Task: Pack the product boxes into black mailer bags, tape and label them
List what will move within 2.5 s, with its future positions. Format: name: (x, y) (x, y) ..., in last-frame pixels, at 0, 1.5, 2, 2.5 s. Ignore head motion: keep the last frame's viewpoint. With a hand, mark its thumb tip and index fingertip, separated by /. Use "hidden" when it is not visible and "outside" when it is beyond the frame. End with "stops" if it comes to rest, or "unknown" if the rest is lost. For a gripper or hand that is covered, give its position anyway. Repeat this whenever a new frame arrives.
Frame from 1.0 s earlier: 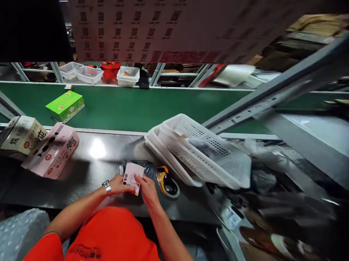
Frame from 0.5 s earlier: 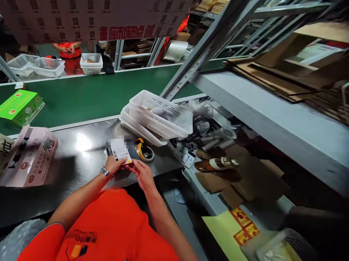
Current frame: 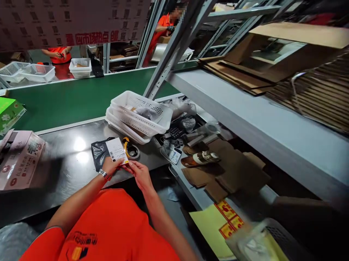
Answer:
white shipping label: (117, 151) (158, 189) (119, 160) (108, 152)
left hand: (127, 159)/(124, 159) (159, 182)/(145, 182) (109, 156)/(107, 161) (109, 162)/(109, 163)

